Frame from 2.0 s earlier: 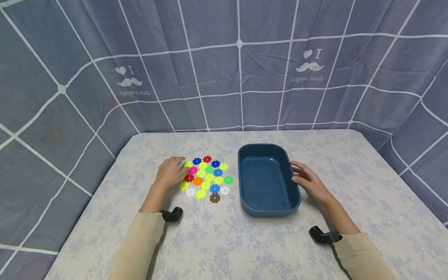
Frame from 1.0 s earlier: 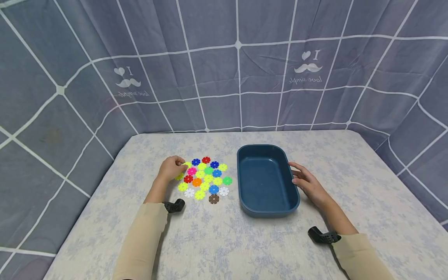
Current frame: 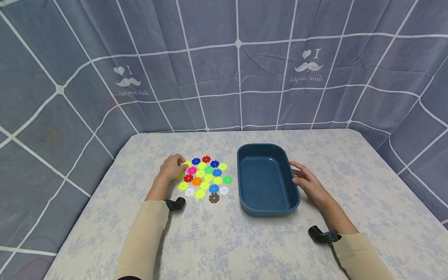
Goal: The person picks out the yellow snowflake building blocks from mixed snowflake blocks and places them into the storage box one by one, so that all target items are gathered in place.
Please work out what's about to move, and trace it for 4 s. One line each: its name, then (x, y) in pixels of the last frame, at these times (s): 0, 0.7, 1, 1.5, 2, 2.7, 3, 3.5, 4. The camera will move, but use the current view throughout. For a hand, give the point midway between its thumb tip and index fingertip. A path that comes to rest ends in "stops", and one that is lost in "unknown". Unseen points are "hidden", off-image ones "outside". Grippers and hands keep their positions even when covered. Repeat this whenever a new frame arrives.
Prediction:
yellow snowflake block: (188, 164) (188, 164) (188, 164) (191, 160) (204, 157) (220, 154) (228, 153) (241, 155) (250, 154)
left hand: (183, 164) (181, 163) (180, 161) (184, 158) (198, 156) (214, 153) (223, 151) (235, 153) (245, 152)

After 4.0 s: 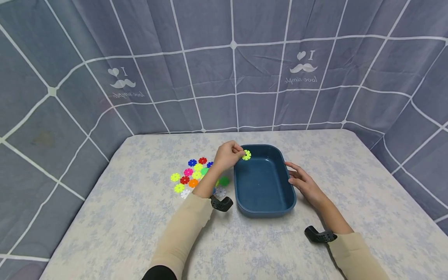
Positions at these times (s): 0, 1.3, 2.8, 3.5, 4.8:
yellow snowflake block: (246, 155) (258, 149) (266, 162) stops
left hand: (241, 153) (254, 146) (263, 160) stops

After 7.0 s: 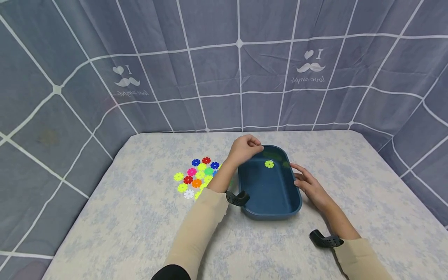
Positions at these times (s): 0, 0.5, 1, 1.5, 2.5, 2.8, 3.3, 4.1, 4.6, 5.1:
left hand: (260, 147) (247, 147) (226, 149) (204, 155) (182, 166) (178, 170) (174, 174) stops

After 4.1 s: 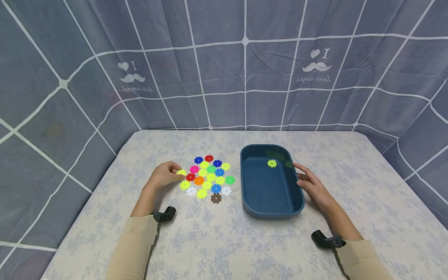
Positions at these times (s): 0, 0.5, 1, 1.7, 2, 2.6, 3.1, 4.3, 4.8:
yellow snowflake block: (181, 173) (182, 172) (182, 171) (184, 171) (190, 170) (201, 170) (208, 171) (242, 166) (256, 163)
left hand: (179, 174) (179, 173) (179, 171) (180, 168) (186, 166) (197, 166) (204, 168) (239, 163) (254, 159)

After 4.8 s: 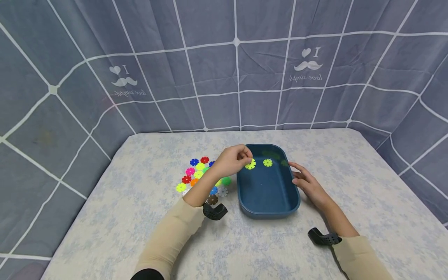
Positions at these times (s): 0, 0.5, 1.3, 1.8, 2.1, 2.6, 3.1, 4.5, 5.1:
yellow snowflake block: (251, 163) (258, 164) (267, 160) (271, 156) (273, 158) (277, 160) (275, 163) (270, 172) (271, 171)
left hand: (249, 159) (258, 159) (263, 158) (266, 154) (269, 156) (272, 159) (271, 162) (267, 172) (267, 172)

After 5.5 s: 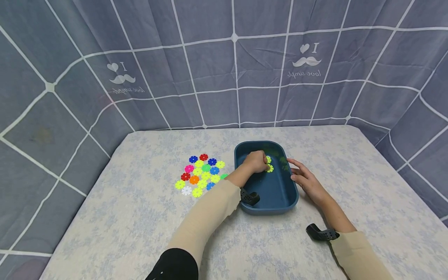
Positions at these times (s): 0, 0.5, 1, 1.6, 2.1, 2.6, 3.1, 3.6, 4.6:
left hand: (266, 167) (266, 162) (265, 159) (267, 155) (261, 153) (244, 156) (220, 164) (194, 164) (177, 179)

